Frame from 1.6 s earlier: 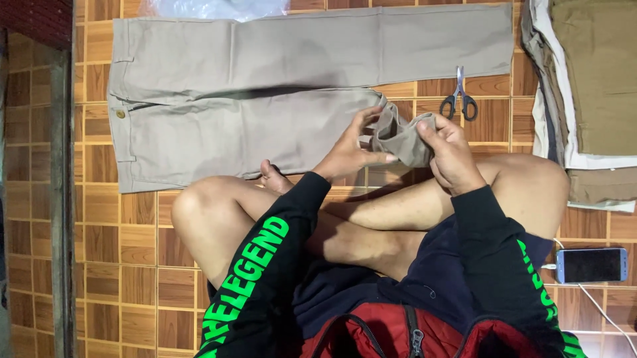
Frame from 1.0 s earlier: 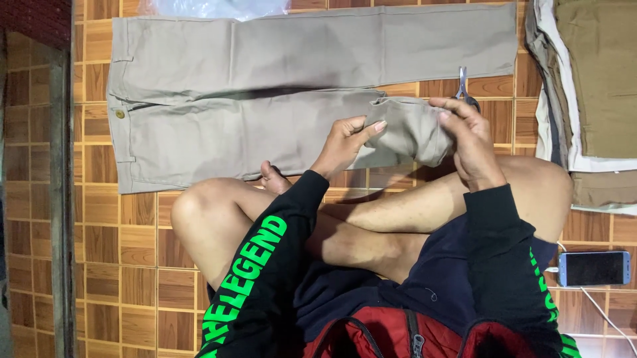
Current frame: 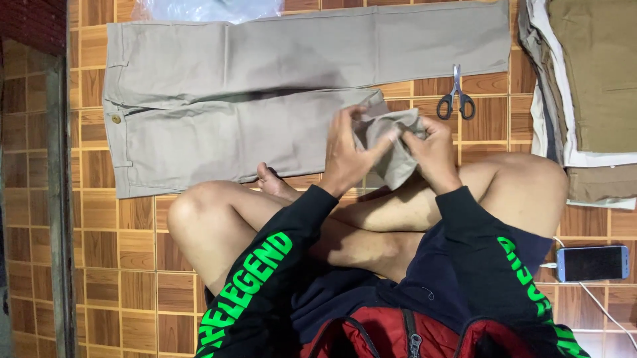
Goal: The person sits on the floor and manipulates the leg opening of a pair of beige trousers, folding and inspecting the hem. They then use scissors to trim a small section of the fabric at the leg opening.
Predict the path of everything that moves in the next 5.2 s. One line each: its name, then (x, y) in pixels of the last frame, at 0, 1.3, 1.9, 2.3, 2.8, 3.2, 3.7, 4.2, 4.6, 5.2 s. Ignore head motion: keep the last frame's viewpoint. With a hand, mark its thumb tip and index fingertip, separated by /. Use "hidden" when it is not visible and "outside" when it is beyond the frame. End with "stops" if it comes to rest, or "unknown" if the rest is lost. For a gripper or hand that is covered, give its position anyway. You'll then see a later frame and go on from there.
left hand: (394, 138)/(367, 109) (390, 140)/(384, 131) (361, 127)/(355, 145) (355, 130)/(351, 149) (363, 124)/(346, 146) (372, 138)/(388, 112) (352, 122)/(345, 109) (361, 154)/(381, 127) (371, 128)/(360, 120) (375, 112)/(369, 106)
right hand: (398, 131)/(397, 132) (399, 125)/(398, 136) (418, 130)/(412, 137) (429, 139)/(418, 147) (438, 140)/(435, 157) (408, 132)/(425, 95) (416, 145)/(427, 103) (411, 134)/(408, 127) (428, 121)/(427, 110) (392, 115)/(397, 107)

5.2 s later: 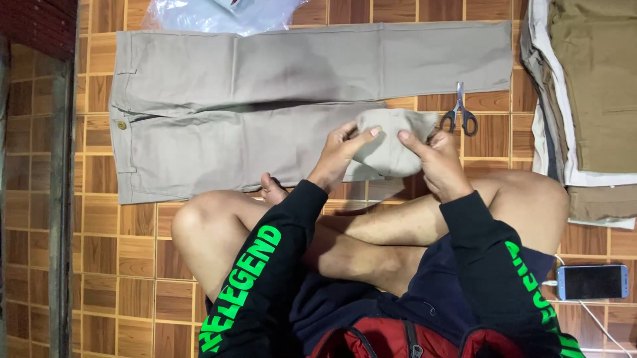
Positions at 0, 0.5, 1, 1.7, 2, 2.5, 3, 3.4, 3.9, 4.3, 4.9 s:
left hand: (381, 129)/(374, 122) (377, 140)/(375, 128) (376, 129)/(368, 125) (368, 124)/(365, 130) (381, 134)/(364, 122) (364, 126)/(364, 132) (361, 122)/(364, 129) (367, 131)/(362, 118) (368, 131)/(365, 118) (375, 140)/(381, 132) (394, 154)/(382, 136)
right hand: (397, 131)/(402, 124) (418, 121)/(413, 117) (406, 138)/(410, 123) (418, 129)/(416, 139) (405, 130)/(413, 122) (422, 118)/(423, 122) (428, 120)/(427, 126) (418, 125)/(419, 130) (421, 142)/(417, 132) (402, 146)/(406, 117) (398, 140)/(393, 141)

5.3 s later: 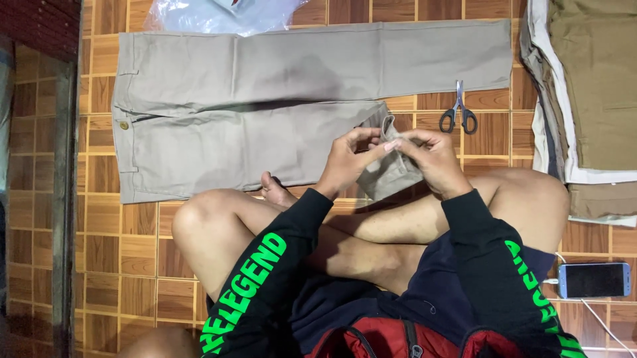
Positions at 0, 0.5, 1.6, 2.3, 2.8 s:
left hand: (385, 147)/(380, 128) (379, 152)/(382, 131) (383, 142)/(380, 131) (381, 153)/(377, 127) (362, 129)/(369, 127)
right hand: (394, 142)/(393, 137) (396, 141)/(396, 136) (410, 135)/(408, 134) (410, 128)/(410, 122) (391, 142)/(389, 139)

